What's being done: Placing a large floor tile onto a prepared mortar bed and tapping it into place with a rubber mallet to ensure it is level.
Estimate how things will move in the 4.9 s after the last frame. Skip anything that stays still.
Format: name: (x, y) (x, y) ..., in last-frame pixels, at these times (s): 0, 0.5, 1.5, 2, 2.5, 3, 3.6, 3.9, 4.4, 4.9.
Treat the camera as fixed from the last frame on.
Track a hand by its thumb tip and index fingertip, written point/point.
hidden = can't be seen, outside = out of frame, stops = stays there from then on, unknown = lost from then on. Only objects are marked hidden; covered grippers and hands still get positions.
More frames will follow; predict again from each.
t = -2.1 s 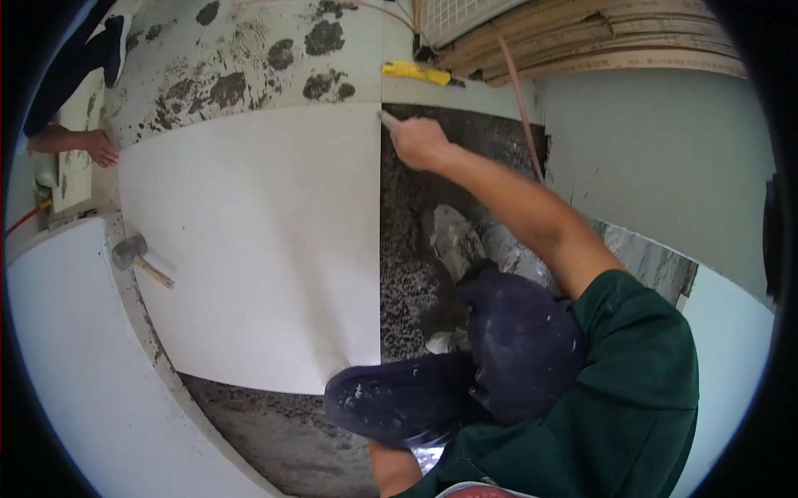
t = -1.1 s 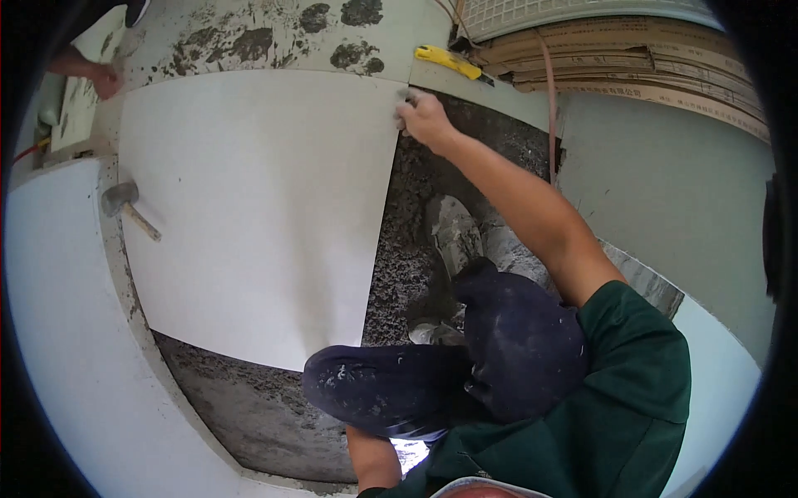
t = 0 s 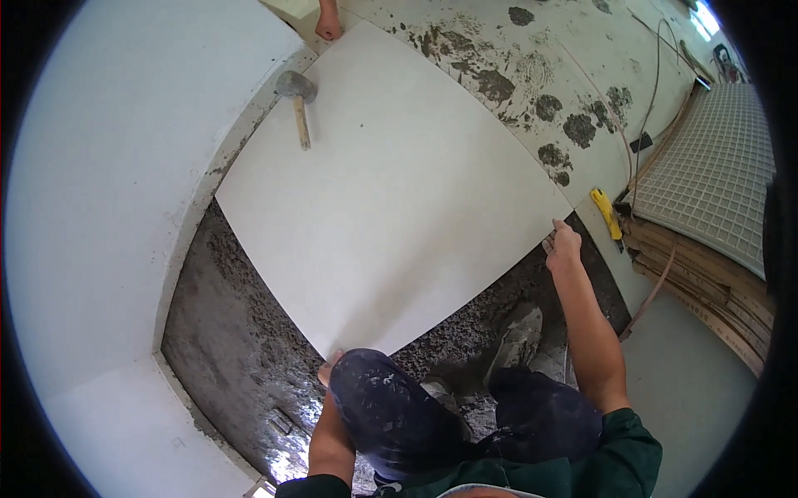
large white floor tile: (389, 193) (387, 193) (387, 193) (388, 192) (385, 192) (391, 200) (384, 199) (383, 199) (381, 192) (379, 181)
right hand: (556, 219)/(549, 221) (551, 220)/(551, 223) (554, 220)/(553, 223) (557, 216)/(555, 221) (549, 212)/(550, 219) (517, 222)/(532, 224) (511, 220)/(529, 221) (515, 220)/(529, 221) (564, 221)/(570, 228) (569, 212)/(586, 218)

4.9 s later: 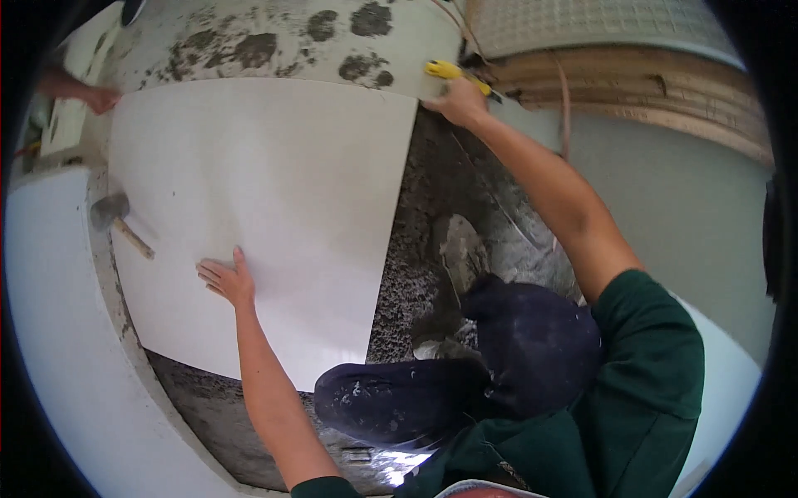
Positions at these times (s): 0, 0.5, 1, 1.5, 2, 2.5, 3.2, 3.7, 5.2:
rubber mallet with wooden handle: (118, 222) (118, 222) (99, 221) (99, 164) (97, 185) (113, 284) (122, 323) (95, 234) (255, 214)
right hand: (426, 105)/(449, 99) (312, 193)/(317, 183) (118, 237)/(123, 216) (116, 186)/(121, 170) (116, 203)/(117, 184) (131, 285)/(127, 268) (141, 325)/(139, 311) (113, 249)/(112, 231) (308, 234)/(306, 217)

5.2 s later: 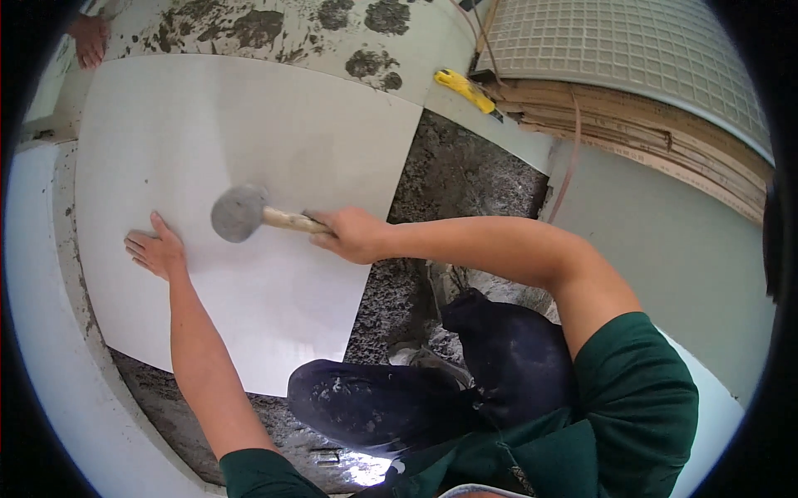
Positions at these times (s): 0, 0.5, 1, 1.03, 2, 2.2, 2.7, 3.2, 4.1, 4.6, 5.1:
rubber mallet with wooden handle: (266, 217) (293, 238) (278, 275) (276, 276) (128, 350) (107, 348) (107, 343) (101, 310) (104, 249) (111, 262) (111, 262)
left hand: (154, 214)/(127, 232) (242, 301)/(207, 313) (244, 296)/(206, 310) (244, 294)/(206, 309) (199, 299)/(170, 317) unknown
right hand: (312, 239)/(308, 223) (340, 254)/(340, 240) (337, 261)/(331, 239) (334, 259)/(330, 238) (138, 321)/(152, 317) (122, 323)/(133, 320) (120, 321)/(132, 320) (117, 295)/(130, 292) (137, 225)/(149, 226) (255, 238)/(226, 206) (258, 237)/(229, 203)

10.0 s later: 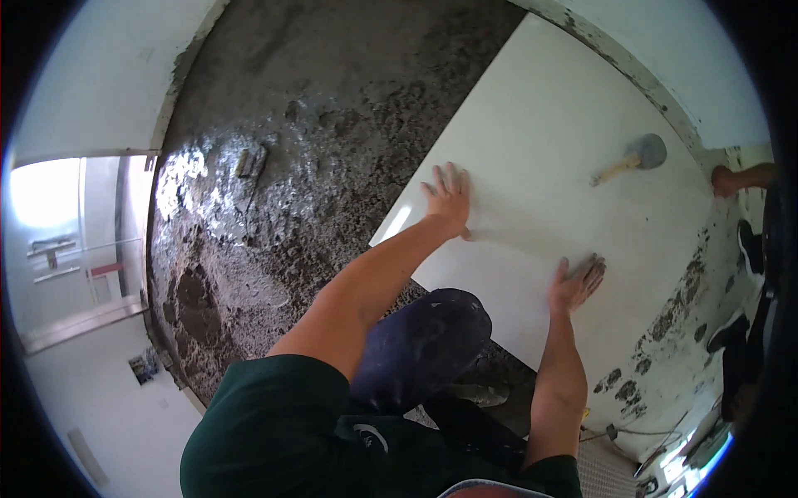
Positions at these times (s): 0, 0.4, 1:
left hand: (467, 240)/(462, 172) (469, 239)/(465, 173) (462, 251)/(450, 205)

